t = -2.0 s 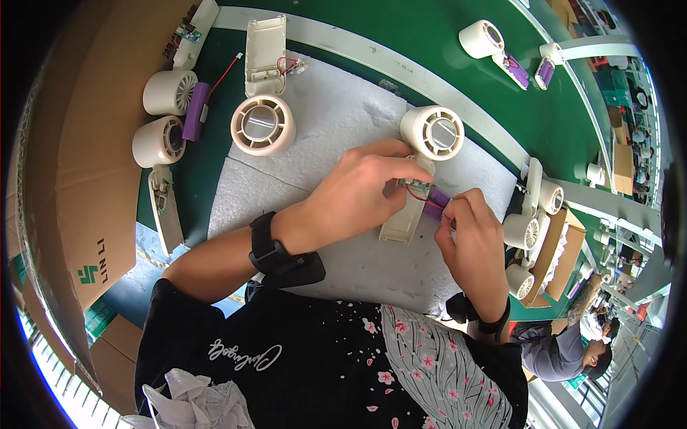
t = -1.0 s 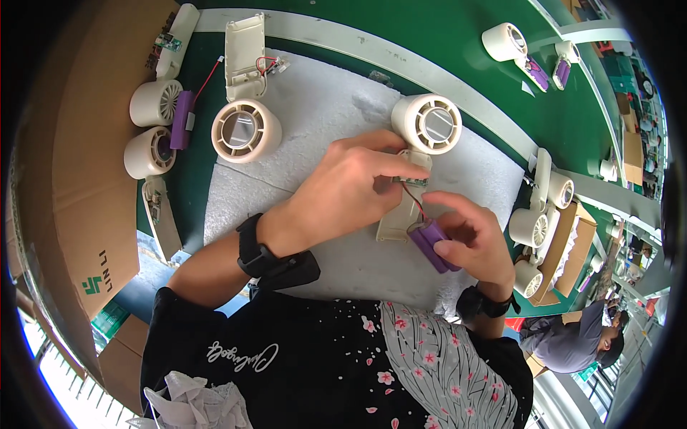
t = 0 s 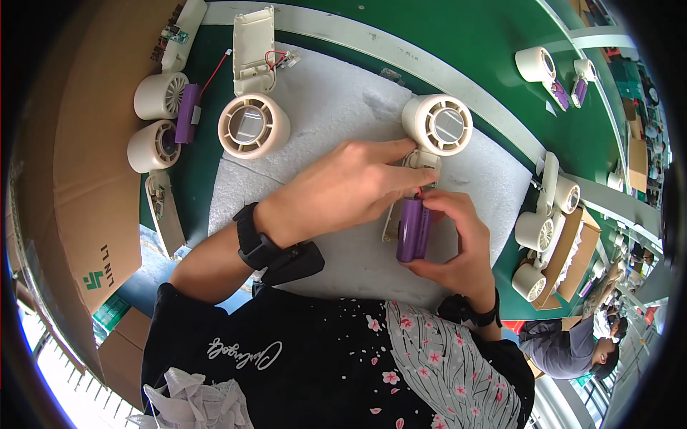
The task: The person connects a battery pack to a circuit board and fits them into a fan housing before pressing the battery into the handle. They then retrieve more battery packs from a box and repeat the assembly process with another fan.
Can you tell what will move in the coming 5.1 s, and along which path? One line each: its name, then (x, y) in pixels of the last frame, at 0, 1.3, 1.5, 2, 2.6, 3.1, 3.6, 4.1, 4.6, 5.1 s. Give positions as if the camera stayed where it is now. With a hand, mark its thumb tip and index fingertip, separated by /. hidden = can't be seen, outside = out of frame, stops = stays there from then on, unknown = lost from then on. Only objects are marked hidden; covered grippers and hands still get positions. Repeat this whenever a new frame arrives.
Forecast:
cream handheld fan housing: (428, 156) (427, 151) (427, 154) (428, 153) (594, 90) stops
purple battery pack: (414, 230) (403, 207) (404, 209) (402, 209) (589, 109) stops
cream handheld fan housing: (254, 93) (254, 93) (254, 93) (254, 93) (254, 93) (425, 194) (450, 149) (458, 164) (458, 164) (456, 170)
purple battery pack: (188, 113) (188, 113) (188, 113) (188, 113) (188, 113) (188, 113) (271, 98) (435, 106) (471, 234) (457, 232)
small green circuit board: (289, 59) (289, 59) (289, 59) (289, 59) (348, 149) (397, 236) (424, 179) (437, 201) (410, 175) (422, 196)
left hand: (403, 189)/(435, 174) (403, 211)/(435, 172) (401, 213)/(437, 172) (405, 202)/(440, 161) (335, 102)/(317, 50) (383, 178)/(424, 176) (230, 67)/(221, 36) (396, 175)/(411, 160) (407, 196)/(430, 177) (410, 215)/(434, 189)
right hand: (408, 259)/(421, 203) (397, 238)/(417, 209) (396, 236)/(419, 188) (400, 224)/(418, 181) (449, 177)/(462, 148) (484, 196)/(489, 155) (449, 192)/(459, 163) (459, 200)/(499, 186) (447, 203)/(470, 212) (430, 205)/(449, 212)

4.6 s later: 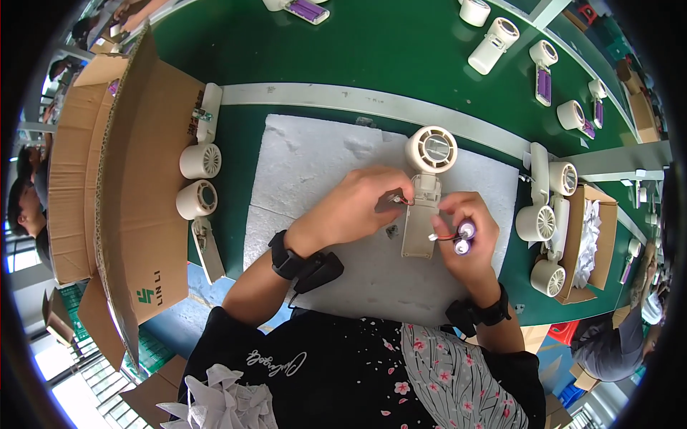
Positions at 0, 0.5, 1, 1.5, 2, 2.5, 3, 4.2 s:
cream handheld fan housing: (428, 177) (427, 183) (426, 184) (420, 188) stops
purple battery pack: (464, 238) (451, 240) (445, 240) (441, 243) (462, 230) (457, 233) (454, 236) (450, 230)
small green circuit board: (397, 198) (412, 214) (411, 197) (406, 205) (401, 213) (403, 209) (403, 206) (419, 212)
left hand: (399, 217)/(411, 195) (403, 232)/(417, 204) (391, 218)/(414, 210) (403, 226)/(417, 218) (411, 235)/(410, 221) (408, 227)/(413, 213) (396, 224)/(412, 204) (402, 221)/(424, 201)
right hand: (438, 216)/(457, 218) (424, 222)/(438, 223) (423, 224)/(434, 223) (420, 228)/(427, 225) (432, 223)/(443, 209) (422, 228)/(423, 212) (422, 230)/(421, 220) (423, 224)/(428, 203)

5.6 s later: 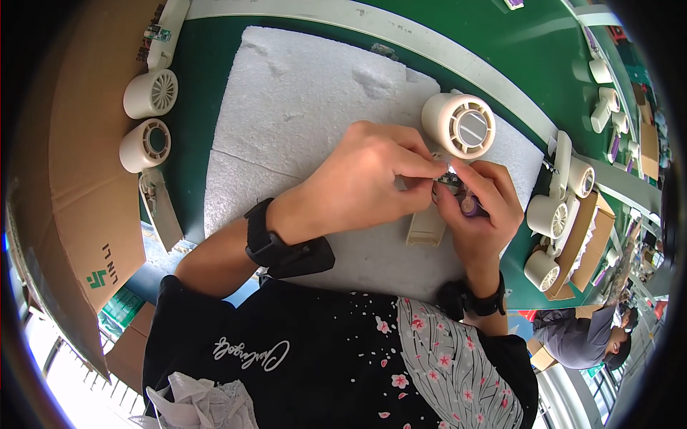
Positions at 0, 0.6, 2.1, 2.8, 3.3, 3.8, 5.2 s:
cream handheld fan housing: (448, 160) (448, 160) (449, 162) (449, 162) (449, 158) (434, 138) (440, 132)
purple battery pack: (470, 204) (477, 200) (478, 206) (479, 206) (478, 209) (456, 191) (460, 185)
small green circuit board: (448, 178) (443, 172) (441, 178) (448, 182) (438, 172) (428, 162) (434, 154)
left hand: (423, 181)/(446, 169) (427, 187)/(446, 165) (428, 186)/(437, 167) (426, 186)/(455, 169) (423, 183)/(458, 175) (407, 167)/(441, 156) (417, 159)/(448, 148)
right hand: (439, 190)/(453, 159) (442, 183)/(458, 157) (447, 186)/(454, 172) (446, 184)/(458, 169) (449, 208)/(464, 175) (472, 196)/(477, 179) (471, 201)/(475, 195)

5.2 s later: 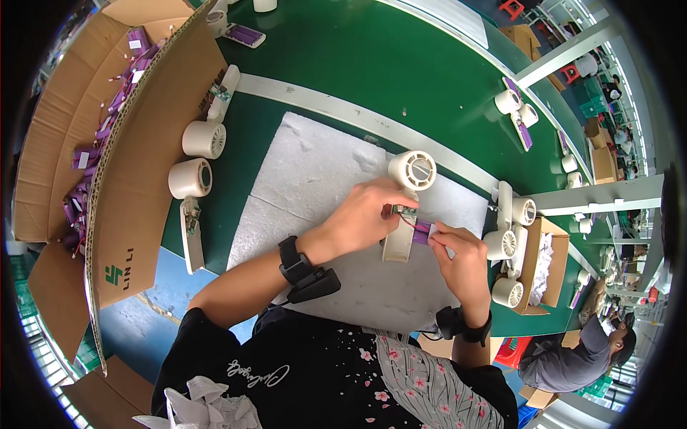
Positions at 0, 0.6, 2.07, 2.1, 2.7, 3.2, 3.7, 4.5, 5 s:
purple battery pack: (425, 233) (427, 232) (426, 257) (428, 256) (405, 256) (397, 247) (399, 246) (396, 238) (395, 236)
white adhesive backing paper: (434, 231) (434, 231) (458, 85) stops
left hand: (393, 216)/(414, 205) (393, 215)/(415, 203) (392, 222)/(409, 202) (392, 222)/(409, 202) (390, 225)/(413, 208) (381, 223)/(413, 206) (385, 223)/(413, 206) (391, 234)/(414, 206) (392, 232)/(417, 204)
right hand: (436, 243)/(438, 238) (442, 241)/(446, 235) (432, 287)/(414, 225) (432, 291)/(414, 227) (405, 287)/(406, 235) (395, 275)/(404, 238) (399, 272)/(402, 239) (392, 268)/(409, 232) (394, 266)/(401, 219)

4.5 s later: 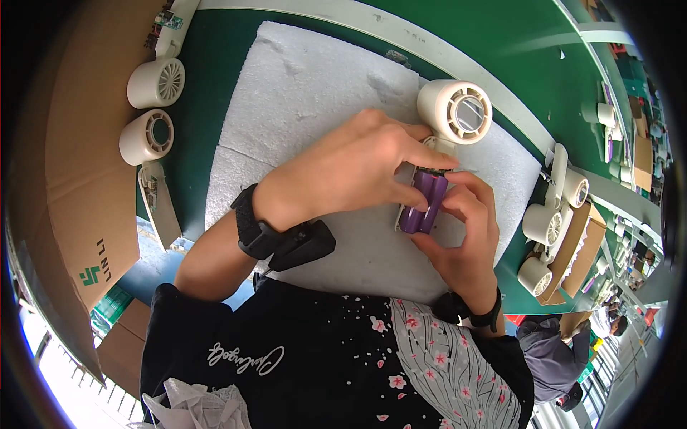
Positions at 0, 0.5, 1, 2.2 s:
cream handheld fan housing: (442, 145) (443, 140) (521, 36) (521, 36)
purple battery pack: (423, 202) (421, 195) (519, 67) (519, 67)
left hand: (416, 197)/(453, 164) (418, 191)/(457, 160) (420, 142)/(444, 97) (51, 135)/(65, 109)
right hand: (411, 231)/(441, 197) (415, 227)/(432, 175) (473, 129)/(509, 94) (431, 120)/(437, 104)

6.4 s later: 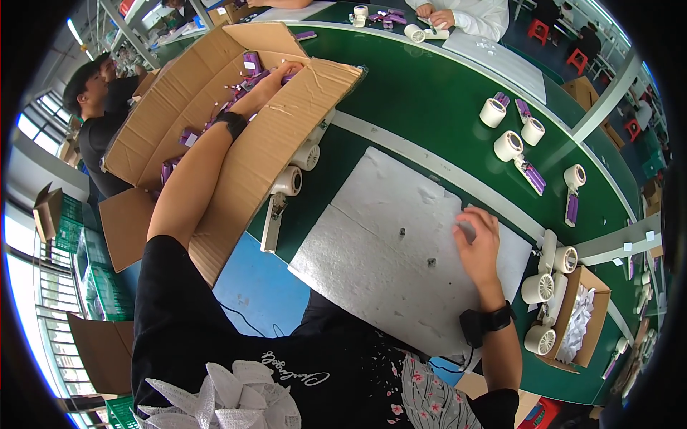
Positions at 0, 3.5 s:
bunch of purple battery packs: (288, 75) (352, 206)
left hand: (303, 97)/(306, 69) (354, 198)/(375, 181)

